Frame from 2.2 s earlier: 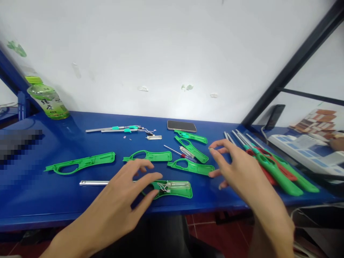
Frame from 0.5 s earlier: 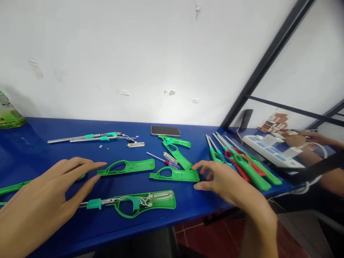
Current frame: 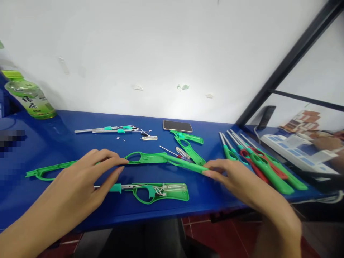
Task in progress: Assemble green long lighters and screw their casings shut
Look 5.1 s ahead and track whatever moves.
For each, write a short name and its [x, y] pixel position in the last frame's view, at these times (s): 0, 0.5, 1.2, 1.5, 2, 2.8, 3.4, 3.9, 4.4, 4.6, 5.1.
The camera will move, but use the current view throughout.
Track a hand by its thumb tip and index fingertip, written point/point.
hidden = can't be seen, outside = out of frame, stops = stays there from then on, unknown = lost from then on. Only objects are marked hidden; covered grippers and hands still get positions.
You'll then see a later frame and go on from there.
green lighter casing half: [186, 165] [171, 176] [162, 179] [162, 172] [161, 173] [160, 188] [160, 191] [159, 191] [158, 192] [159, 186] [163, 181]
green long lighter body with metal nozzle: [155, 191] [155, 191] [155, 191] [155, 191] [155, 191] [155, 191] [155, 195] [155, 193] [155, 194] [155, 189] [159, 183]
left hand: [123, 170]/[129, 163] [130, 183]/[145, 164] [128, 182]/[132, 181] [129, 177]/[130, 173] [129, 178]/[135, 169] [130, 186]/[138, 182] [133, 189]/[139, 187] [124, 188]/[139, 190] [128, 188]/[135, 188] [128, 185]/[136, 183] [132, 182]/[137, 157]
right hand: [204, 170]/[200, 172] [200, 172]/[193, 184] [178, 182]/[176, 179] [175, 174]/[184, 191] [172, 177]/[174, 183] [174, 193]/[169, 181] [176, 197]/[168, 183] [176, 193]/[168, 183] [177, 197]/[170, 186] [163, 196]/[166, 190] [161, 190]/[174, 193]

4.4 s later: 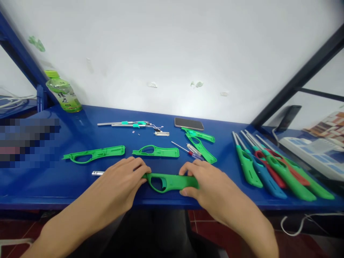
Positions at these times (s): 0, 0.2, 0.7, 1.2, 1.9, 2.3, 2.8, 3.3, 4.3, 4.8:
green lighter casing half: [170, 182] [171, 176] [176, 172] [179, 174] [180, 177] [182, 178] [175, 168] [203, 149] [178, 169] [167, 157]
green long lighter body with metal nozzle: [167, 183] [168, 178] [172, 173] [174, 175] [176, 177] [177, 179] [168, 167] [195, 146] [171, 170] [160, 159]
left hand: [143, 176]/[149, 177] [143, 173]/[150, 172] [148, 170]/[152, 148] [148, 172]/[152, 163] [146, 172]/[155, 171] [146, 172]/[156, 169] [135, 155]/[147, 150] [130, 160]/[147, 163] [149, 171]/[161, 155] [141, 162]/[149, 149]
right hand: [187, 189]/[181, 178] [174, 186]/[177, 181] [174, 180]/[186, 184] [175, 182]/[186, 191] [177, 185]/[182, 191] [173, 194]/[192, 200] [194, 187]/[168, 143] [209, 163]/[201, 135] [181, 183]/[170, 157] [176, 165]/[169, 153]

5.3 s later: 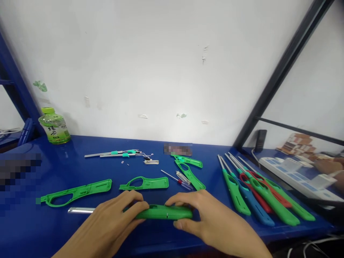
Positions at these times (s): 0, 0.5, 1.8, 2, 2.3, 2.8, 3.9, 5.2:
small screwdriver with red and purple handle: [178, 181] [178, 181] [182, 178] [185, 177] [190, 177] [185, 184] [176, 193] [182, 198]
tiny screw: [128, 165] [128, 165] hidden hidden [133, 167] [136, 187] [142, 201] [155, 205]
left hand: [144, 211]/[149, 210] [138, 216]/[148, 214] [131, 167]/[131, 161] [133, 167]/[131, 161] [134, 164]/[132, 168] [130, 190]/[136, 192] [137, 202]/[143, 207] [150, 204]/[154, 202]
right hand: [178, 225]/[165, 208] [181, 215]/[172, 198] [190, 178]/[188, 180] [194, 176]/[192, 177] [197, 175]/[195, 178] [192, 177]/[191, 180] [184, 183]/[181, 188] [181, 187]/[184, 190]

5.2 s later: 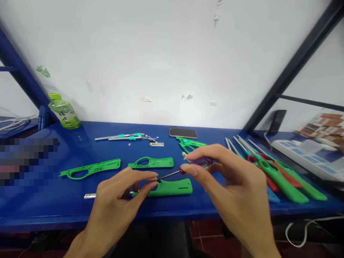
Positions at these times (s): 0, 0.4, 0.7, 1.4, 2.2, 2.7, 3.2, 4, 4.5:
small screwdriver with red and purple handle: [182, 171] [202, 166] [200, 164] [198, 167] [200, 169] [198, 168] [198, 169] [198, 168] [200, 170]
left hand: [154, 179]/[158, 177] [186, 181]/[194, 177] [186, 179]/[192, 178] [188, 186]/[193, 182] [186, 191]/[189, 183] stops
right hand: [182, 162]/[186, 164] [194, 160]/[192, 153] [194, 156]/[188, 152] [193, 155]/[190, 157] [196, 156]/[193, 157] [198, 154]/[188, 149] [198, 160]/[186, 154] [195, 156]/[189, 155] [199, 158]/[191, 154]

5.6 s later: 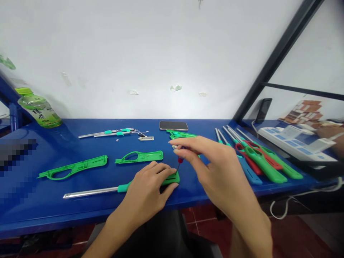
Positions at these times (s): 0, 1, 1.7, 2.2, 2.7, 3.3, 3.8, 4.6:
small screwdriver with red and purple handle: [180, 160] [177, 160] [183, 159] [181, 159] [176, 159] [180, 158] [176, 159] [189, 139]
right hand: [182, 149]/[169, 146] [182, 152]/[165, 147] [173, 149]/[183, 152] [179, 149]/[172, 147] [175, 150]/[161, 143] [168, 151]/[177, 152] [176, 149]/[164, 146] [181, 138]/[186, 139]

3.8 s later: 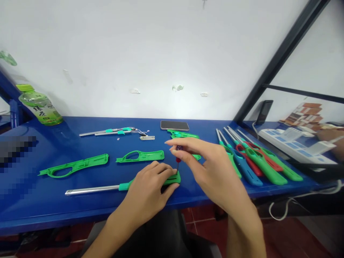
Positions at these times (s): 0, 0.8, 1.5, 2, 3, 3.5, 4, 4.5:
green lighter casing half: [157, 181] [157, 182] [163, 183] [166, 169] [218, 159] [218, 163] stops
green long lighter body with metal nozzle: [152, 183] [151, 184] [156, 184] [162, 163] [218, 156] [217, 160] stops
small screwdriver with red and purple handle: [178, 159] [191, 139] [177, 153] [174, 154] stops
left hand: [175, 182]/[177, 177] [173, 183]/[179, 175] [168, 186]/[192, 182] unknown
right hand: [179, 149]/[166, 146] [183, 138]/[187, 139] [171, 144]/[177, 161] [158, 159]/[169, 178] [214, 149]/[221, 164] [222, 148]/[229, 163] [209, 141]/[210, 148] [206, 141]/[207, 151]

